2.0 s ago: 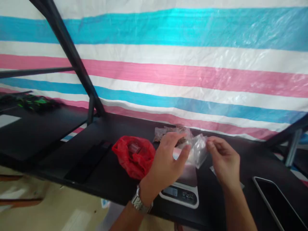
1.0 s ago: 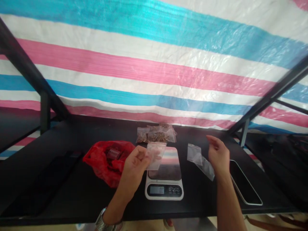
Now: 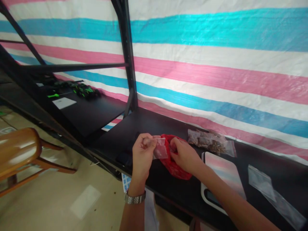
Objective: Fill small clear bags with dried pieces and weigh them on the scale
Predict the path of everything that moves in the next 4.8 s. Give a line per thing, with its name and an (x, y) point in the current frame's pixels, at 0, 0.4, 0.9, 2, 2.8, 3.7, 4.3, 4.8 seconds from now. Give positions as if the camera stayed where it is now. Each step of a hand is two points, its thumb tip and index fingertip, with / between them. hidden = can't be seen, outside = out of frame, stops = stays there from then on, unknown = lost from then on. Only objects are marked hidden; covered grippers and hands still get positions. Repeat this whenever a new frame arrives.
small clear zip bag: (159, 148) (173, 157) (181, 154) (185, 153) (174, 164) (169, 155) (174, 158) (163, 153)
red plastic bag of dried pieces: (174, 160) (183, 162) (185, 164) (185, 164) (179, 155) (179, 155) (182, 153) (181, 152)
small clear plastic scoop cup: hidden hidden hidden hidden (181, 154) (183, 146) (188, 148) (186, 150)
left hand: (159, 138)/(152, 138) (173, 143)/(172, 143) (181, 151)/(178, 143) (188, 159)/(191, 140) (177, 158)/(177, 156) (174, 142)/(171, 147) (180, 144)/(177, 147) (164, 137)/(167, 142)
right hand: (173, 152)/(169, 146) (190, 158)/(175, 151) (184, 152)/(182, 159) (189, 148)/(191, 151) (187, 157)/(192, 162) (184, 150)/(185, 146) (194, 152)/(192, 147) (186, 154)/(184, 149)

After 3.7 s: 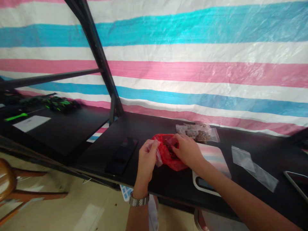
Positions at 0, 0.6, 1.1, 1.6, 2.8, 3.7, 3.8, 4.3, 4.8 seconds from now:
small clear zip bag: (156, 154) (160, 156) (150, 154) (143, 153) (155, 174) (154, 169) (152, 170) (166, 161) (184, 156)
red plastic bag of dried pieces: (168, 152) (172, 149) (171, 149) (169, 153) (164, 158) (175, 146) stops
small clear plastic scoop cup: (172, 142) (177, 143) (175, 146) (167, 154) (172, 164) (172, 156) (173, 155) (175, 153) (192, 152)
left hand: (159, 140)/(158, 146) (164, 142)/(162, 145) (149, 138)/(154, 142) (140, 139)/(148, 143) (162, 170)/(156, 171) (164, 162)/(159, 165) (161, 163)/(155, 160) (170, 158)/(168, 154) (189, 156)/(186, 144)
right hand: (173, 146)/(173, 141) (181, 146)/(179, 142) (175, 149)/(173, 145) (167, 156)/(166, 156) (173, 167)/(172, 163) (174, 156)/(172, 158) (176, 154)/(173, 157) (178, 153)/(175, 156) (196, 156)/(191, 152)

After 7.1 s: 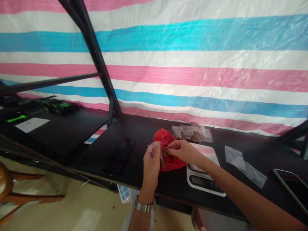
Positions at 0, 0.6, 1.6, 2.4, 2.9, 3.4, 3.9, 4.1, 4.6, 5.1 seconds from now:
small clear zip bag: (157, 153) (162, 153) (154, 162) (158, 158) (158, 159) (159, 159) (161, 160) (160, 159) (154, 161) (151, 160)
small clear plastic scoop cup: (166, 151) (166, 143) (169, 155) (174, 151) (174, 152) (175, 150) (175, 152) (173, 155) (170, 153) (168, 155)
left hand: (158, 143)/(160, 143) (164, 152)/(161, 144) (157, 153)/(156, 154) (161, 157)/(162, 157) (162, 156)/(162, 156) (162, 156)/(162, 157) (165, 157)/(165, 159) (165, 155)/(164, 157) (159, 151)/(156, 154) (156, 150)/(152, 152)
right hand: (167, 150)/(167, 151) (168, 148)/(166, 143) (170, 157)/(168, 154) (174, 155)/(174, 153) (174, 154)/(175, 152) (176, 153)/(176, 151) (175, 156)/(175, 155) (172, 156)/(173, 155) (171, 156)/(172, 155) (169, 155)/(171, 155)

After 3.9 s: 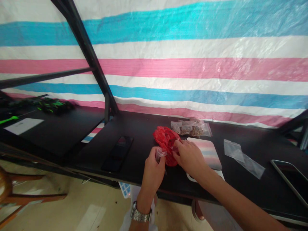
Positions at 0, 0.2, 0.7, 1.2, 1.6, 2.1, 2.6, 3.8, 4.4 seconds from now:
small clear zip bag: (160, 156) (159, 155) (153, 157) (150, 156) (152, 157) (151, 157) (148, 158) (146, 150) (151, 150)
red plastic bag of dried pieces: (167, 143) (167, 143) (164, 145) (163, 147) (163, 147) (163, 146) (161, 146) (158, 141) (162, 143)
small clear plastic scoop cup: (175, 147) (173, 150) (169, 149) (167, 151) (169, 148) (169, 150) (168, 148) (167, 141) (171, 140)
left hand: (164, 153)/(164, 154) (164, 151)/(163, 152) (158, 146)/(155, 150) (155, 145)/(151, 148) (156, 145)/(152, 148) (155, 147)/(152, 150) (152, 146)/(148, 150) (150, 143)/(147, 144) (156, 142)/(153, 143)
right hand: (175, 151)/(175, 150) (171, 151)/(173, 150) (171, 151)/(171, 150) (169, 150)/(171, 150) (170, 148)/(171, 149) (170, 149)/(170, 151) (172, 146)/(173, 148) (167, 140)/(168, 140) (170, 139)/(170, 139)

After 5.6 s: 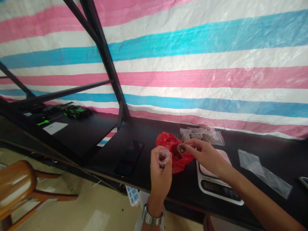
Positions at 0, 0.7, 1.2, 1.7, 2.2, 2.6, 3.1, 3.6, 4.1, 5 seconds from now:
small clear zip bag: (163, 158) (182, 154) (185, 155) (183, 155) (180, 155) (173, 155) (166, 160) (209, 170) (226, 157) (214, 162)
small clear plastic scoop cup: (182, 148) (189, 146) (187, 149) (185, 147) (183, 145) (184, 139) (179, 152) stops
left hand: (171, 152)/(164, 149) (188, 152)/(185, 145) (189, 156)/(183, 144) (187, 154)/(183, 143) (184, 154)/(178, 142) (177, 154)/(171, 144) (160, 151)/(162, 148) unknown
right hand: (184, 145)/(181, 147) (192, 143)/(190, 142) (189, 147)/(189, 145) (186, 151)/(182, 148) (185, 148)/(182, 144) (185, 142)/(184, 137) (182, 149)/(178, 149) (220, 170)/(217, 167) (240, 146)/(236, 153) (226, 151)/(222, 151)

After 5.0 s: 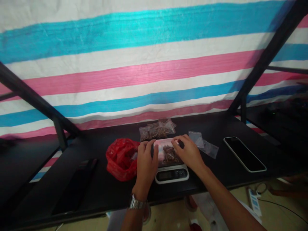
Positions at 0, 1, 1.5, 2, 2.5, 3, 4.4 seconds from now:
small clear zip bag: (167, 153) (170, 153) (170, 153) (169, 154) (119, 184) (137, 185) (121, 193)
small clear plastic scoop cup: (134, 156) (134, 156) (134, 156) (134, 156) (134, 156) (134, 156) (133, 169)
left hand: (156, 145)/(156, 141) (129, 170)/(134, 173) (122, 186)/(128, 188) (136, 181)/(140, 179) (122, 181)/(126, 178) (135, 185)/(136, 184) (119, 189)/(123, 184)
right hand: (173, 140)/(172, 140) (191, 136)/(187, 137) (183, 136)/(179, 137) (166, 142)/(164, 144) (134, 156)/(130, 152) (133, 158)/(132, 156) (132, 175)/(129, 174)

